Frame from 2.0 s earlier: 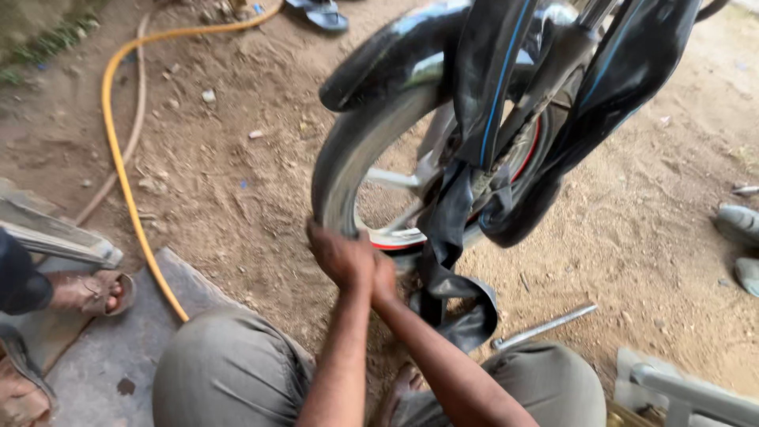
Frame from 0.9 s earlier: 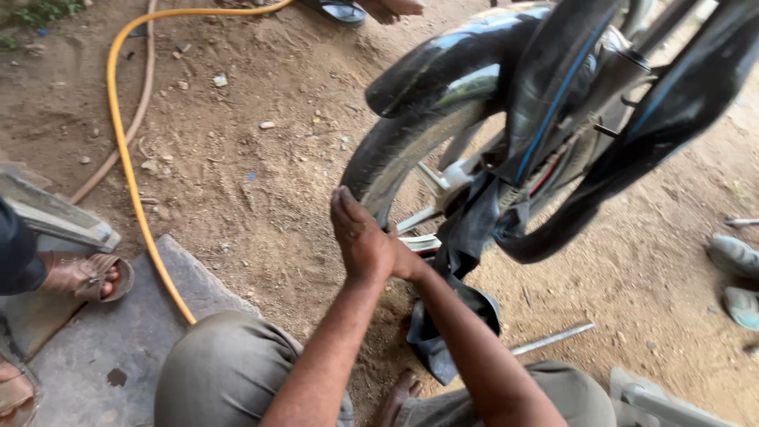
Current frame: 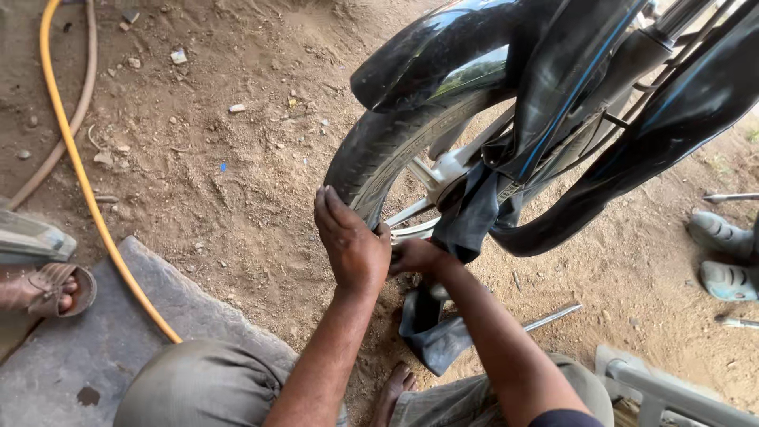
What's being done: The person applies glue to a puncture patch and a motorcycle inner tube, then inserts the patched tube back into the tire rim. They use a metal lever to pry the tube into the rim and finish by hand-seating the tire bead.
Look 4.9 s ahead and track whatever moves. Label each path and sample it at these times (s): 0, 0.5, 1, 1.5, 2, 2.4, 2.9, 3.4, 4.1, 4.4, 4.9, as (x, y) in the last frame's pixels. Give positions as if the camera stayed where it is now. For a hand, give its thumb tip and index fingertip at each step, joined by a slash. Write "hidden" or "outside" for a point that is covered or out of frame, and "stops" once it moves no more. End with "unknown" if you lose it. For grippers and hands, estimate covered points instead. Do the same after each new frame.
motorcycle front wheel with black tire: (451, 160) (441, 178) (441, 182) (438, 184) (434, 183) (439, 179) (439, 177) (449, 173) (439, 179) (443, 174) (434, 187)
left hand: (383, 221)/(325, 189) (385, 210)/(342, 182) (375, 230)/(342, 182) (381, 230)/(351, 179) (381, 230)/(351, 182) (379, 227)/(344, 178) (376, 220)/(343, 179) (392, 206)/(345, 163) (383, 215)/(335, 165) (384, 209)/(339, 159) (367, 237)/(310, 222)
right hand: (389, 276)/(386, 259) (356, 283)/(362, 280) (350, 263)/(351, 246) (365, 290)/(361, 267) (378, 290)/(378, 270) (356, 270)/(353, 239) (372, 291)/(380, 271) (359, 229)/(348, 224) (346, 255)/(356, 220) (360, 283)/(350, 255) (361, 277)/(360, 270)

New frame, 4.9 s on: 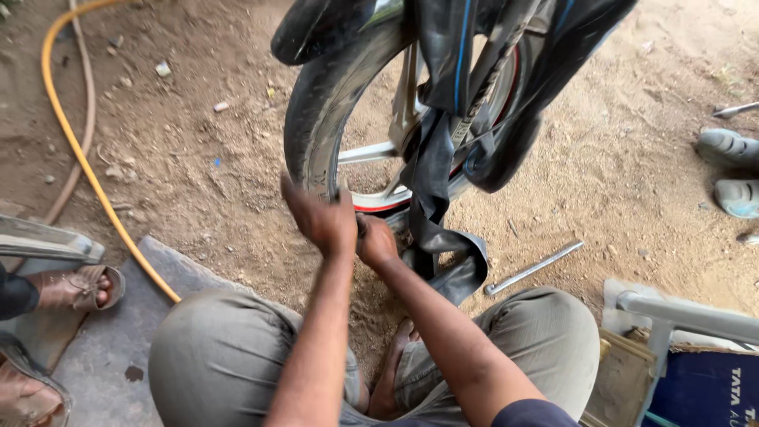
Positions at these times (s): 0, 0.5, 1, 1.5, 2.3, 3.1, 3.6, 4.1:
motorcycle front wheel with black tire: (403, 125) (394, 122) (396, 126) (394, 126) (393, 144) (408, 144) (401, 138) (402, 133)
left hand: (344, 184)/(284, 176) (348, 212)/(312, 234) (352, 214)/(311, 215) (351, 213)/(311, 211) (352, 215)/(309, 218) (324, 171)/(278, 145) (350, 211)/(323, 219) (355, 213)/(324, 221)
right hand: (352, 228)/(351, 222) (350, 231)/(346, 219) (339, 199)/(338, 213) (341, 181)/(328, 197) (361, 211)/(362, 212) (313, 202)/(321, 188) (306, 194)/(323, 184) (346, 161)/(317, 181)

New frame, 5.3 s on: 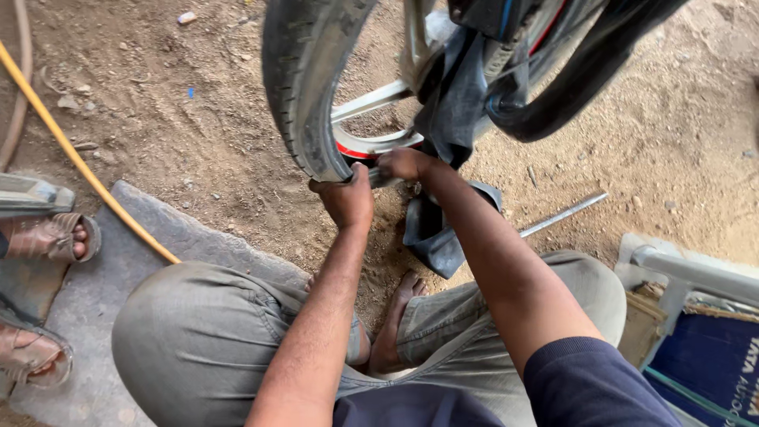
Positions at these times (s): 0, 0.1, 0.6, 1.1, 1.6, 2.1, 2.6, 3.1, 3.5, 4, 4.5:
motorcycle front wheel with black tire: (409, 69) (402, 72) (423, 65) (387, 63) (405, 68) (405, 67) (401, 69) (403, 69) (395, 70) (409, 64) (408, 62)
left hand: (356, 168)/(314, 171) (355, 168)/(315, 172) (350, 135)/(290, 134) (348, 181)/(338, 182) (361, 165)/(333, 170) (363, 169)/(326, 172) (365, 168)/(329, 170) (364, 171)/(328, 171) (361, 169)/(325, 174) (351, 153)/(294, 148) (338, 112)/(266, 56)
right hand: (373, 168)/(375, 168) (379, 187)/(380, 173) (358, 187)/(363, 175) (282, 173)/(301, 154) (336, 120)/(316, 142) (350, 135)/(337, 160) (352, 132)/(346, 160) (332, 119)/(325, 135) (373, 168)/(374, 163) (350, 194)/(355, 175) (314, 156)/(316, 138)

